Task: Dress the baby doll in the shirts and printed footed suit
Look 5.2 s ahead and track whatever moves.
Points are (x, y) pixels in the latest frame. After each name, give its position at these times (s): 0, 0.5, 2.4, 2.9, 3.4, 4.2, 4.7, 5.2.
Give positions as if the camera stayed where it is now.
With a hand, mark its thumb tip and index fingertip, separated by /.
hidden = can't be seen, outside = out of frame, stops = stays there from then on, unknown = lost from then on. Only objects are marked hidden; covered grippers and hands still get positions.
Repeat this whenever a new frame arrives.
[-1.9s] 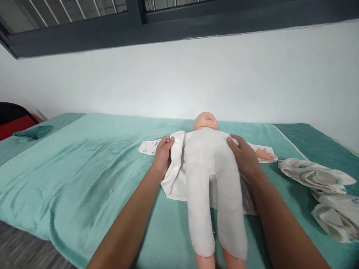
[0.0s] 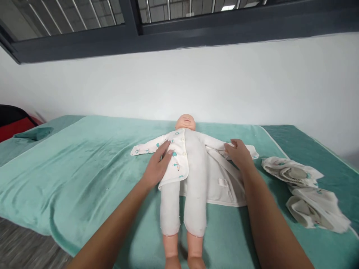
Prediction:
white printed baby shirt: (177, 158) (177, 158) (226, 165) (227, 166) (198, 154) (194, 153) (192, 158) (192, 158)
left hand: (171, 151)/(172, 142) (178, 180)/(186, 179) (208, 144)/(210, 143) (214, 146)/(212, 138) (195, 130)/(198, 130) (189, 132)/(196, 135) (194, 133)/(191, 137) (193, 133)/(191, 135)
right hand: (226, 144)/(229, 139) (246, 137)/(241, 140) (247, 136)/(255, 143) (241, 133)/(224, 137) (208, 147)/(202, 142) (198, 172)/(188, 175) (238, 149)/(248, 146) (244, 147)/(244, 146)

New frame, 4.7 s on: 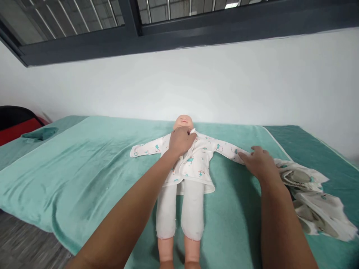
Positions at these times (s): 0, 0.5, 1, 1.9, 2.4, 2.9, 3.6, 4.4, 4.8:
white printed baby shirt: (190, 159) (190, 159) (190, 159) (189, 154) (189, 153) (189, 154) (176, 160) (179, 166) (182, 154)
left hand: (193, 135)/(190, 139) (192, 134)/(190, 137) (188, 132)/(188, 137) (187, 139)/(190, 130) (194, 136)/(193, 127) (183, 132)/(186, 126) (159, 174)/(162, 160) (155, 192)/(155, 188) (149, 185)/(152, 184)
right hand: (239, 151)/(249, 147) (244, 149)/(245, 147) (241, 148)/(243, 140) (182, 174)/(183, 153) (189, 171)/(184, 173) (191, 186)/(190, 186) (206, 175)/(209, 188) (211, 192)/(211, 193) (245, 186)/(246, 176)

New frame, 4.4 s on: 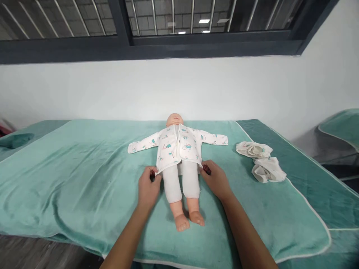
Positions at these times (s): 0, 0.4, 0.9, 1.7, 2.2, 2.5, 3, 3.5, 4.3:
white printed baby shirt: (179, 146) (181, 136) stops
white printed baby pants: (261, 160) (261, 160) (249, 155) (216, 157) (217, 156) (217, 157) (210, 158) (175, 164) (138, 178)
left hand: (158, 174)/(158, 172) (153, 169)/(155, 168) (168, 149)/(170, 147) (171, 142)/(171, 139) (139, 137)/(145, 138) (136, 140)/(135, 138) (171, 148)/(172, 144) (158, 121)/(156, 113) (152, 99)/(151, 112)
right hand: (202, 168)/(202, 169) (225, 159)/(225, 153) (244, 150)/(246, 147) (214, 141)/(210, 145) (219, 142)/(213, 145) (219, 141)/(214, 144) (205, 139)/(209, 138) (171, 127)/(174, 121) (169, 123)/(170, 114)

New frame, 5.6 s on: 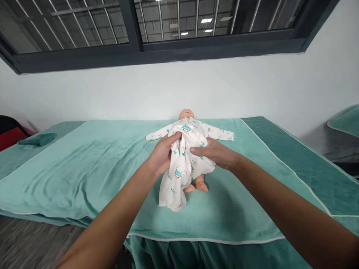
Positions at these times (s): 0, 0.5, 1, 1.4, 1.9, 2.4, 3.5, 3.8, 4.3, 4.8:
white printed baby pants: (182, 163) (187, 163) (191, 164) (188, 167) (190, 171) (196, 194) (192, 175) (190, 169) (184, 172) (182, 173)
left hand: (184, 130)/(189, 130) (189, 146)/(193, 140) (192, 155)/(196, 148) (189, 138)/(195, 137) (199, 162)/(201, 157) (203, 178)/(207, 181) (197, 165)/(201, 161) (187, 154)/(191, 152) (188, 154)/(184, 150) (189, 155)/(190, 153)
right hand: (189, 150)/(183, 148) (200, 127)/(188, 133) (197, 130)/(191, 130) (192, 152)/(184, 148) (199, 152)/(196, 153) (200, 192)/(200, 191) (211, 161)/(208, 157) (210, 154)/(211, 155) (195, 156)/(192, 144) (191, 150)/(191, 150)

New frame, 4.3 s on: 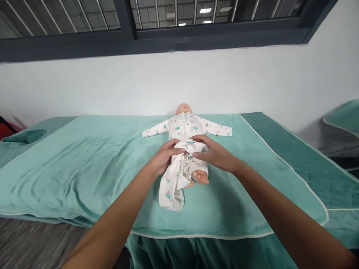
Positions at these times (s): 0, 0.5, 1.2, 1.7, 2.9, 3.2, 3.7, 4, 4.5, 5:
white printed baby pants: (182, 169) (181, 170) (184, 167) (187, 163) (194, 191) (186, 192) (186, 188) (187, 184) (184, 173) (184, 168)
left hand: (186, 150)/(182, 146) (187, 151)/(188, 149) (185, 143)/(187, 142) (187, 153)/(189, 148) (181, 189)/(183, 184) (174, 181)/(175, 180) (171, 175)/(172, 178) (170, 168)/(172, 173) (170, 149)/(168, 157) (171, 139)/(169, 142)
right hand: (193, 153)/(190, 140) (189, 147)/(189, 146) (182, 145)/(182, 146) (184, 147)/(182, 143) (183, 171)/(186, 167) (182, 174)/(186, 168) (184, 170)/(186, 165) (186, 165)/(187, 162) (188, 159)/(186, 158) (186, 153)/(186, 152)

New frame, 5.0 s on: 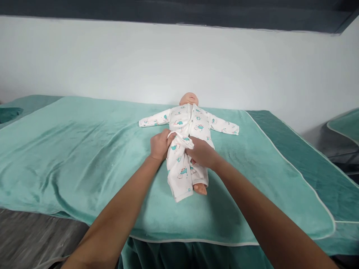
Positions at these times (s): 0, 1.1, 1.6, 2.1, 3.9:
left hand: (173, 132)/(170, 136) (167, 144)/(166, 147) (165, 135)/(161, 139) (164, 132)/(163, 139) (143, 124)/(142, 127)
right hand: (189, 149)/(189, 148) (184, 164)/(181, 154) (185, 149)/(184, 147) (180, 152)/(186, 151) (233, 130)/(235, 128)

